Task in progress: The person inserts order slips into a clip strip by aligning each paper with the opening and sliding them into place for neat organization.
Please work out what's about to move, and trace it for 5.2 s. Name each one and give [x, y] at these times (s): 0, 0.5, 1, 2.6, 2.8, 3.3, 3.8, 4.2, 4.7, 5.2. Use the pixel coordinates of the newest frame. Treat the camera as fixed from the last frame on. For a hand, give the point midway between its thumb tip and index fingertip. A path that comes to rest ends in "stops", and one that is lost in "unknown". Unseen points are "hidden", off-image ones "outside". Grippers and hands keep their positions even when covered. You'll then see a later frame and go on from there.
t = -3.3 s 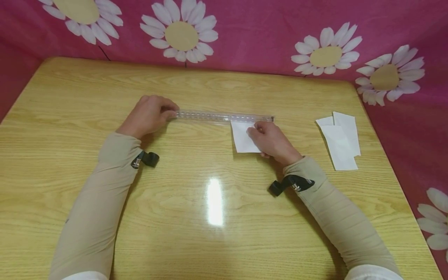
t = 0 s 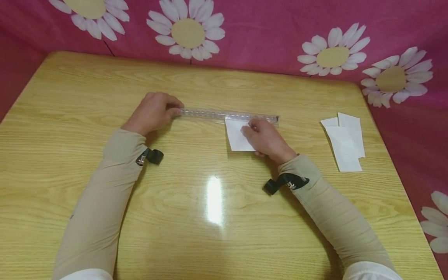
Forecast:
white paper order slip: [240, 134] [237, 134] [236, 134] [231, 133] [231, 133] [229, 133] [228, 133] stops
right hand: [245, 132] [243, 132] [241, 132] [236, 132] [236, 132] [234, 132] stops

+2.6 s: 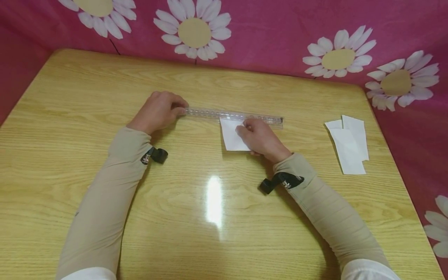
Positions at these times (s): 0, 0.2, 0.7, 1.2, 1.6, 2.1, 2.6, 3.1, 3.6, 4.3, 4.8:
white paper order slip: [235, 133] [235, 133] [233, 133] [232, 133] [231, 133] [231, 132] [230, 133] [228, 132] [227, 132] stops
right hand: [240, 132] [240, 132] [239, 133] [238, 132] [237, 132] [236, 132] [236, 133] [234, 132] [232, 132] stops

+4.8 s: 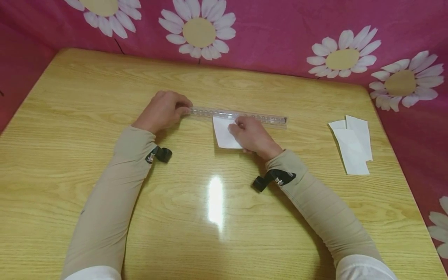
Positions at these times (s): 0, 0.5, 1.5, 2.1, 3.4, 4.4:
white paper order slip: [227, 131] [228, 131] [223, 131] [222, 131] [218, 131] [217, 130]
right hand: [234, 131] [233, 131] [230, 131] [229, 131] [225, 131] [223, 130]

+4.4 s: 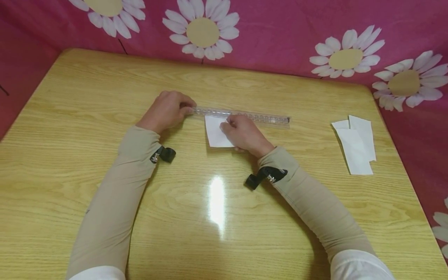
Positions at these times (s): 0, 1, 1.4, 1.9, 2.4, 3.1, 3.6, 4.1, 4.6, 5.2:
white paper order slip: [220, 130] [218, 131] [217, 131] [214, 129] [212, 130] [210, 129] [209, 129] [207, 130] [206, 129] [204, 129]
right hand: [226, 130] [225, 131] [225, 131] [222, 130] [220, 130] [218, 130] [217, 129] [215, 128] stops

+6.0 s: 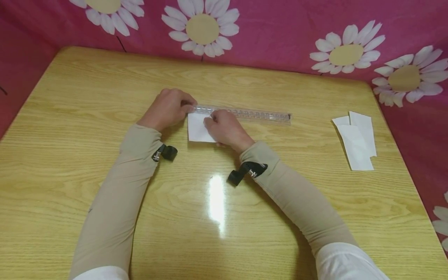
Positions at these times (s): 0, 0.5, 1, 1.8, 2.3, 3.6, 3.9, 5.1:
white paper order slip: [202, 127] [199, 126] [198, 127] [195, 130] stops
right hand: [210, 125] [209, 125] [208, 125] [210, 130] [220, 129] [325, 110] [336, 116] [351, 143]

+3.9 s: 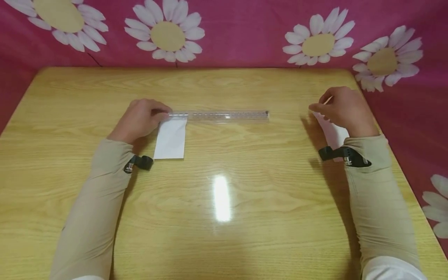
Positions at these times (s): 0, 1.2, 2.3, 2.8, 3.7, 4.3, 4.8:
white paper order slip: [335, 136] [337, 135] [335, 128] [334, 124] [316, 115] [301, 111] [295, 117]
right hand: [313, 109] [332, 134] [332, 131] [326, 122] [310, 109] [299, 107] [292, 111]

